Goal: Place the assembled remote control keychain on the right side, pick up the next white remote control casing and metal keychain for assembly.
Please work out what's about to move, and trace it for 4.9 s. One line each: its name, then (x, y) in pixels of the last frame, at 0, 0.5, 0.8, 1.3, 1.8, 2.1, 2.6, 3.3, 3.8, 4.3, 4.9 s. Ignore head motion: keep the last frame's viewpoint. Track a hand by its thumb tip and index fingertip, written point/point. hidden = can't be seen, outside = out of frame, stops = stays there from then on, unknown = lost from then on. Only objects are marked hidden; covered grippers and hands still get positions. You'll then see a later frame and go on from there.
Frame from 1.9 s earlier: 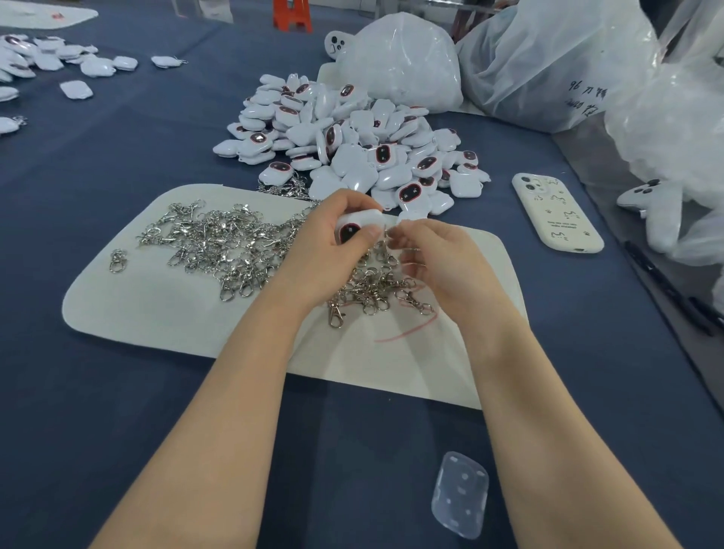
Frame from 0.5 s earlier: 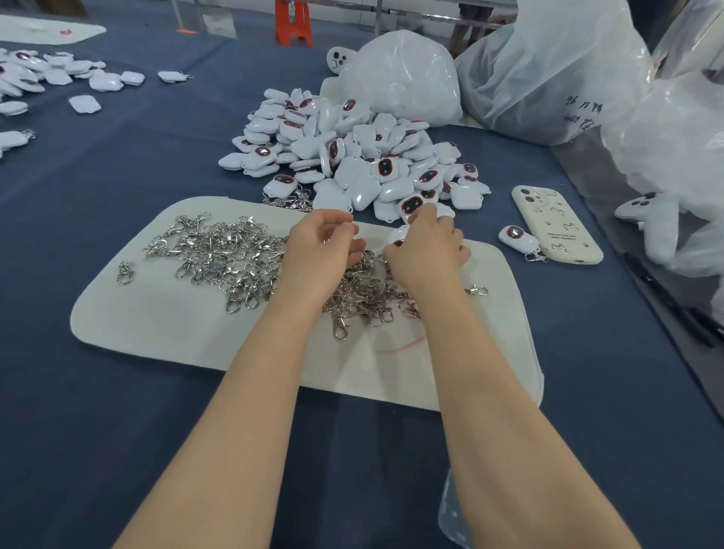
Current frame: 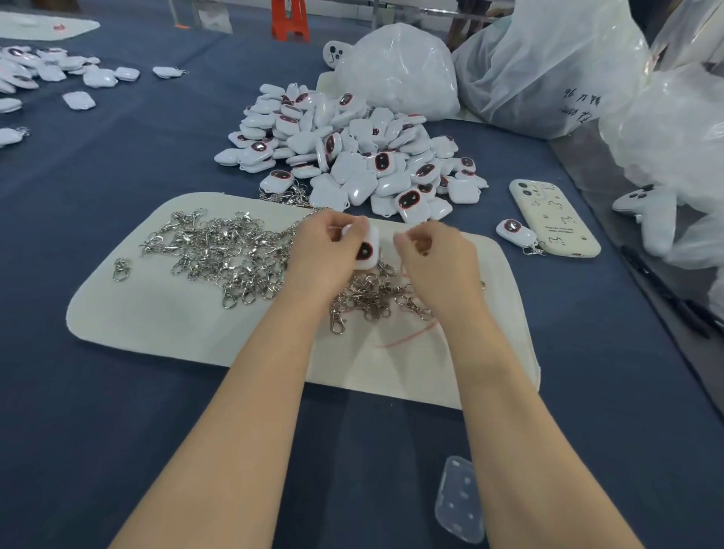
white remote casing: (364, 246) (329, 236) (351, 231) (356, 239) (355, 238) (357, 240) (358, 239) (355, 242) (353, 244) (350, 257) (351, 247)
metal keychain clasp with ring: hidden (386, 254) (386, 227) (389, 229) (385, 241) (383, 244) (383, 247) (380, 247) (379, 254) (383, 254) (387, 237)
left hand: (363, 218)/(363, 222) (332, 214)/(339, 208) (381, 206)/(388, 213) (387, 234)/(387, 239) (377, 226)/(378, 234) (377, 229)/(381, 236) (379, 226)/(384, 235) (376, 228)/(381, 236) (374, 230)/(380, 238) (376, 230)/(381, 243) (384, 232)/(387, 228)
right hand: (397, 231)/(400, 239) (383, 254)/(384, 244) (382, 215)/(373, 227) (397, 224)/(389, 227) (389, 225)/(387, 224) (388, 231)/(391, 230) (388, 232)/(385, 231) (382, 233)/(388, 234) (380, 239)/(386, 243) (387, 237)/(391, 235) (391, 234)/(394, 230)

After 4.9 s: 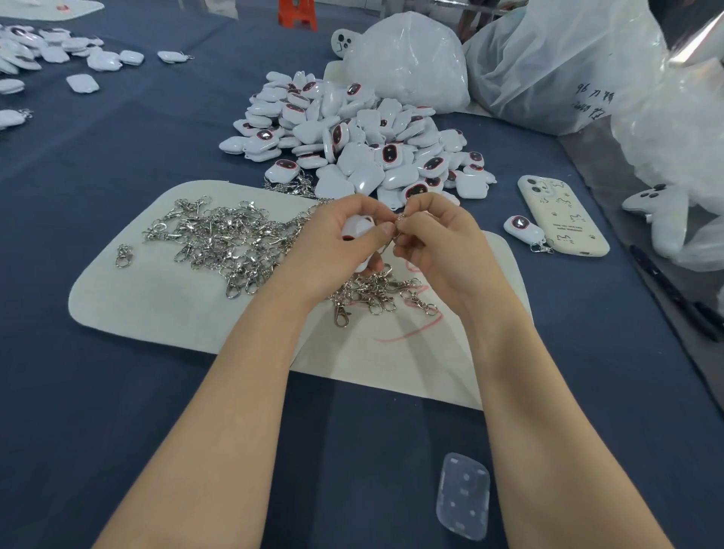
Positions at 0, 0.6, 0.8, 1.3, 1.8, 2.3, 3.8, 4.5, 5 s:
left hand: (391, 225)/(394, 220) (384, 211)/(387, 219) (386, 209)/(387, 216) (388, 220)/(393, 219) (386, 220)/(392, 224) (386, 221)/(390, 221) (385, 216)/(391, 222) stops
right hand: (399, 227)/(402, 223) (388, 217)/(395, 222) (396, 214)/(393, 214) (399, 211)/(395, 215) (407, 215)/(392, 213) (399, 214)/(397, 211) (391, 220)/(397, 216) stops

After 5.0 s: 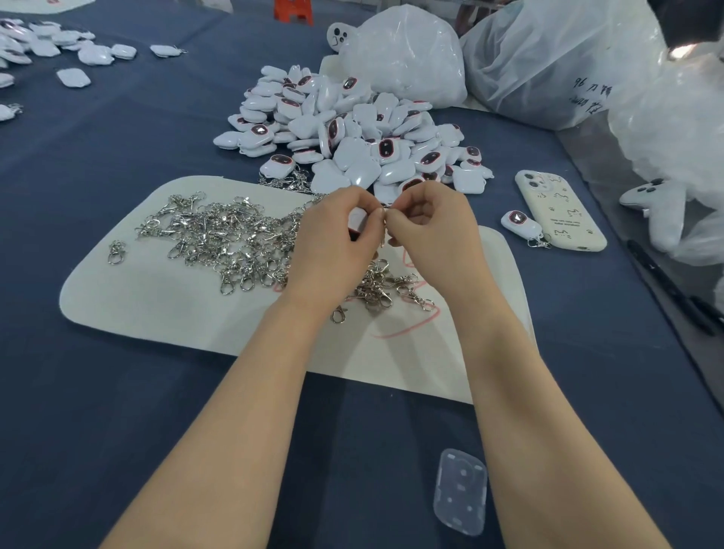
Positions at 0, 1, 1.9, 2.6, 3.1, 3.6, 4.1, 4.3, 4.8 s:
white remote casing: (355, 223) (350, 224) (350, 231) (341, 230) (336, 233) (345, 231) stops
metal keychain clasp with ring: (386, 220) (378, 229) (376, 228) (368, 224) (362, 226) (372, 228) stops
left hand: (379, 208)/(383, 215) (373, 207)/(380, 216) (369, 218)/(374, 226) (362, 213)/(370, 222) (359, 210)/(369, 217) (365, 216)/(379, 228) (366, 212)/(379, 220) stops
right hand: (389, 213)/(391, 211) (378, 220)/(385, 218) (379, 226)/(382, 222) (370, 225)/(373, 219) (370, 221)/(367, 212) (380, 219)/(381, 215) (379, 216)/(382, 216) (381, 215)/(384, 215) (375, 226)/(376, 223)

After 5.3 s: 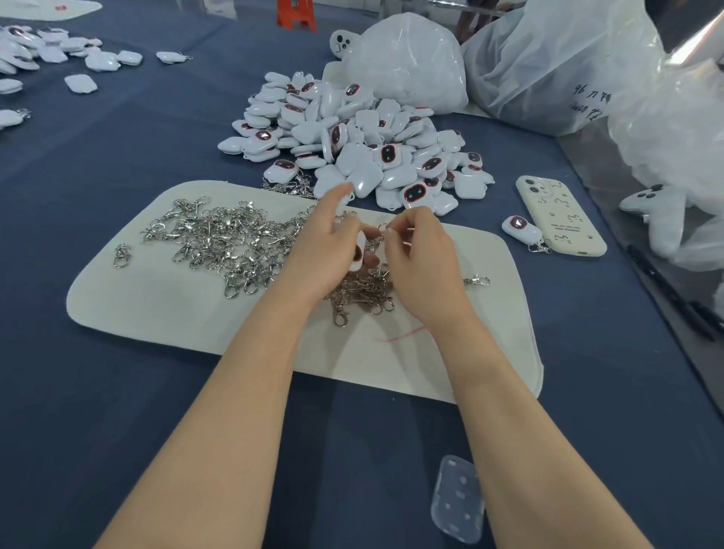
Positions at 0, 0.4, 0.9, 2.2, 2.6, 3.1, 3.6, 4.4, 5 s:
white remote casing: (354, 249) (354, 225) (363, 227) (348, 244) (347, 245) (344, 252) (353, 243) (348, 237) (356, 231)
metal keychain clasp with ring: (384, 238) (400, 245) (400, 245) (369, 250) (366, 251) (364, 251) (377, 252) (375, 244) (387, 254)
left hand: (357, 213)/(361, 182) (366, 226)/(381, 207) (385, 220)/(388, 205) (361, 234)/(363, 239) (354, 235)/(357, 243) (350, 230)/(355, 241) (365, 229)/(377, 232) (371, 231)/(374, 240) (372, 230)/(377, 203)
right hand: (391, 228)/(390, 228) (405, 229)/(408, 230) (404, 231)/(406, 230) (377, 259)/(374, 256) (376, 259)/(369, 257) (376, 257)/(369, 254) (385, 242)/(386, 240) (376, 236)/(381, 235) (394, 241)/(392, 239)

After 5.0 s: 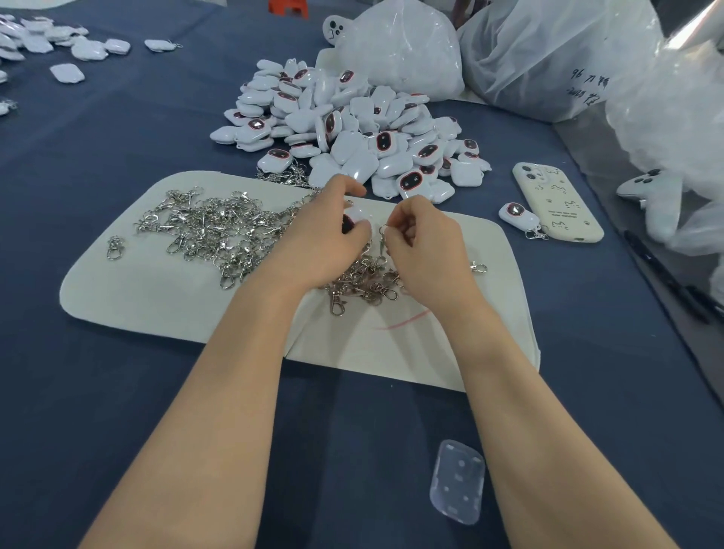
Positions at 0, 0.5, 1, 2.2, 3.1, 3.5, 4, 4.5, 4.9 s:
metal keychain clasp with ring: (384, 242) (383, 244) (379, 241) (379, 240) (377, 242) (379, 234) (378, 221) stops
left hand: (368, 218)/(373, 191) (374, 228)/(368, 206) (376, 227)/(370, 207) (374, 235)/(376, 211) (372, 231)/(375, 234) (371, 219)/(374, 222) (374, 210)/(379, 217) (373, 212)/(376, 218) (370, 212)/(373, 218)
right hand: (390, 229)/(388, 227) (395, 231)/(388, 227) (385, 232)/(381, 231) (389, 235)/(382, 229) (384, 228)/(381, 226) (383, 221)/(387, 224) (380, 218)/(384, 218) (385, 214)/(388, 212) (380, 220)/(385, 220)

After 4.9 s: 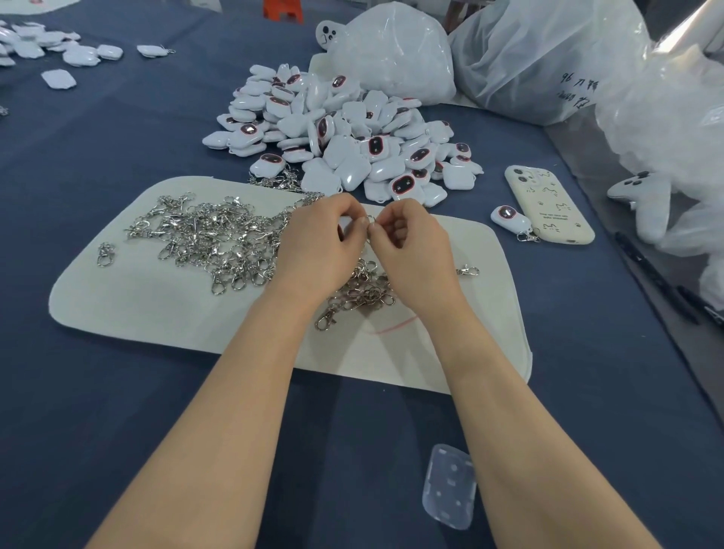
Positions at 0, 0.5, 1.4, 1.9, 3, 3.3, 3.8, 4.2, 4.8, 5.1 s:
white remote casing: (345, 228) (337, 228) (350, 227) (346, 228) (347, 220) (353, 222) (355, 211) (351, 219) (350, 209) (356, 215)
metal keychain clasp with ring: (369, 228) (368, 231) (374, 231) (369, 233) (366, 223) (371, 232) (383, 218) (380, 220) (378, 210) (382, 211)
left hand: (362, 216)/(365, 222) (362, 220)/(368, 231) (368, 230)/(362, 202) (364, 229)/(362, 202) (345, 212)/(346, 198) (346, 209)/(346, 192) (366, 202)/(358, 172) (362, 214)/(357, 206) (356, 206)/(355, 194) (359, 206)/(357, 198)
right hand: (371, 224)/(376, 224) (372, 230)/(375, 227) (379, 232)/(380, 229) (377, 233)/(376, 232) (372, 211)/(370, 209) (378, 208)/(374, 218) (381, 212)/(380, 204) (389, 212)/(380, 215) (379, 208)/(376, 205) (387, 212)/(386, 218)

